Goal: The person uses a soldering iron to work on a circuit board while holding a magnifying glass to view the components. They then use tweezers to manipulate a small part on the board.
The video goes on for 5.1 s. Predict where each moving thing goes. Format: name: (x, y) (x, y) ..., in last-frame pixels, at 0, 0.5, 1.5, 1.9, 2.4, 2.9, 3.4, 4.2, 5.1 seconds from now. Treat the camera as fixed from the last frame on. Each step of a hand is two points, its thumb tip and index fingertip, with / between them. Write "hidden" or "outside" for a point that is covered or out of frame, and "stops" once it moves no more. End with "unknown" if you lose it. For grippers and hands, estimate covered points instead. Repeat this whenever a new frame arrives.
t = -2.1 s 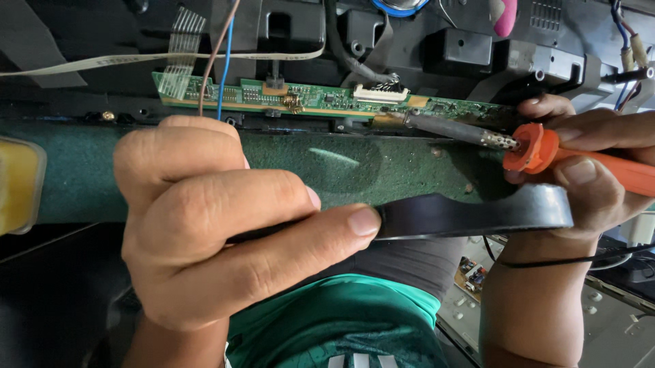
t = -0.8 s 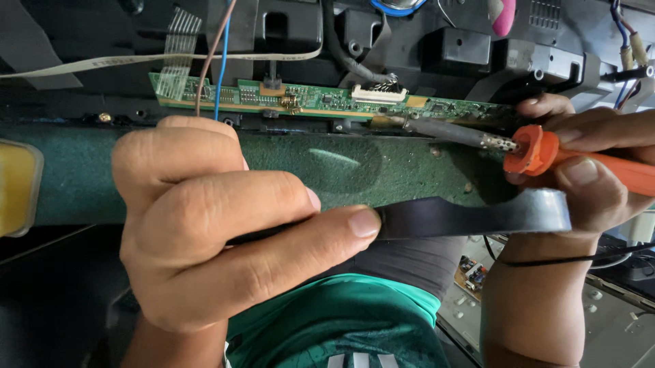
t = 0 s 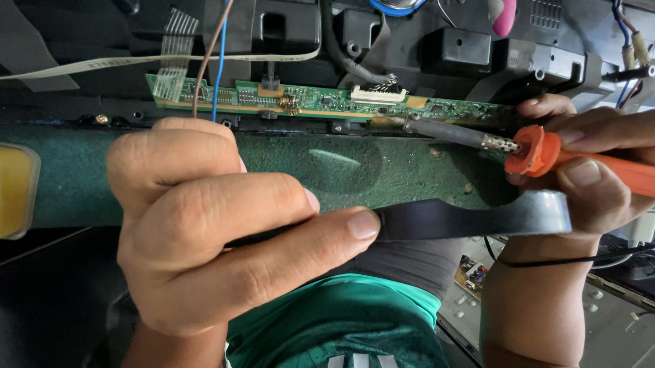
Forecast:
right hand: (579, 170)/(572, 152) (579, 168)/(570, 153) (584, 164)/(555, 156) (583, 168)/(573, 148) stops

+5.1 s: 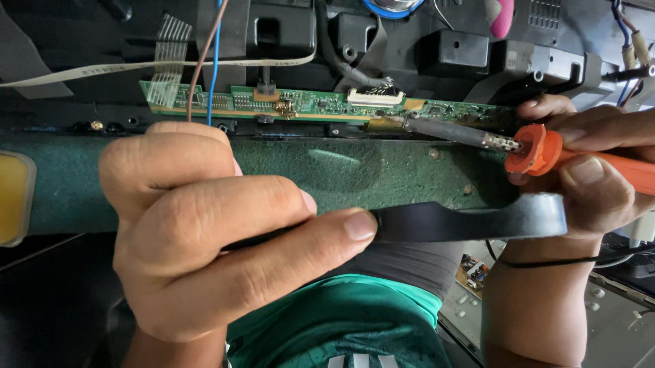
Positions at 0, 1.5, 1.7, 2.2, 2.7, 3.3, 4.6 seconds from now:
orange soldering iron: (528, 149) (526, 150) (528, 149) (525, 151) (525, 150) (524, 152) (558, 154)
black magnifying glass: (457, 223) (455, 223) (457, 224) (455, 224) (456, 223) (455, 224) (485, 242)
left hand: (345, 195)/(366, 231) (349, 195)/(364, 230) (347, 197)/(361, 227) (344, 197)/(362, 228) (352, 198)/(363, 227) (349, 200)/(364, 230) (350, 215)/(379, 238)
right hand: (582, 167)/(571, 152) (580, 166)/(566, 152) (581, 165)/(564, 156) (578, 173)/(570, 153) (581, 170)/(571, 149) (576, 175)/(571, 152) (611, 174)/(607, 154)

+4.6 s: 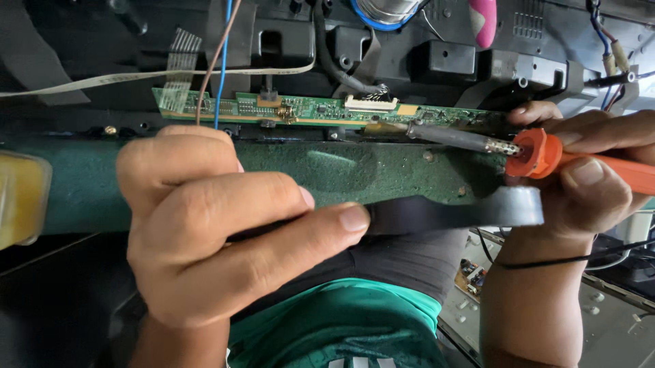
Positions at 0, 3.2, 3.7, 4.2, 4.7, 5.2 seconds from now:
orange soldering iron: (528, 153) outside outside hidden hidden hidden
black magnifying glass: (445, 215) hidden hidden (398, 107) (343, 59) (445, 191)
right hand: (577, 170)/(574, 152) outside outside outside outside (532, 181)/(552, 138)

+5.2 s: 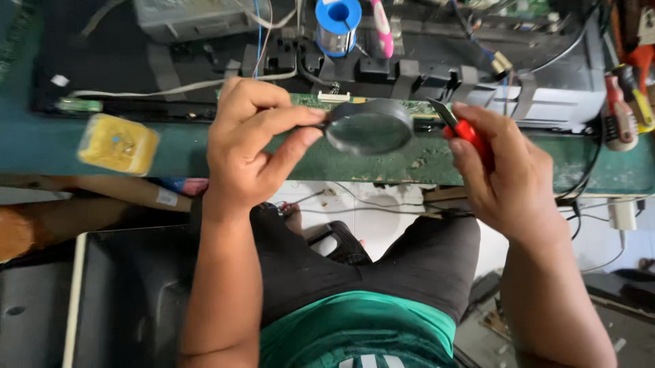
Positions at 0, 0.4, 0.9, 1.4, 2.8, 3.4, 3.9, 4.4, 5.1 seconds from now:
black magnifying glass: (366, 127) (362, 132) (360, 134) (360, 128) (356, 130) (353, 126) (357, 142) (358, 145) (359, 148)
red-handled utility knife: (464, 132) (422, 122) (371, 110) (364, 111) stops
left hand: (313, 132)/(317, 117) (311, 139)/(318, 129) (304, 147)/(314, 137) (302, 152)/(316, 138) (296, 149)/(315, 140) (298, 146)/(314, 135) (297, 166)/(313, 153) (299, 167)/(310, 156) (295, 173)/(309, 159)
right hand: (462, 145)/(468, 111) (422, 110)/(408, 102) (380, 112)/(383, 108) (368, 107)/(375, 111) (356, 110)/(373, 109) (356, 108)/(375, 109) (365, 110)/(376, 110) stops

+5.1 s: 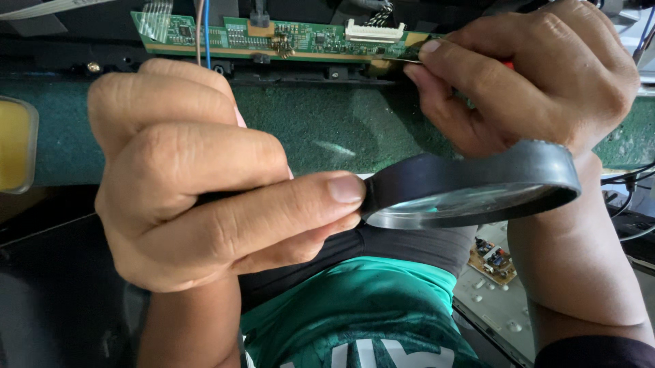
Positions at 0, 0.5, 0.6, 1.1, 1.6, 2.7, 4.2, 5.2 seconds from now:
black magnifying glass: (467, 187) (467, 184) (466, 182) (468, 180) (465, 179) (468, 173) stops
left hand: (330, 229)/(351, 192) (331, 225)/(352, 187) (330, 226)/(353, 186) (334, 223)/(354, 183) (331, 222)/(353, 182) (336, 219)/(356, 178) (337, 212)/(354, 175) (331, 218)/(352, 175)
right hand: (417, 68)/(432, 65) (417, 65)/(433, 64) (416, 65)/(435, 60) (415, 69)/(434, 63) (417, 59)/(435, 62) (414, 55)/(434, 57) stops

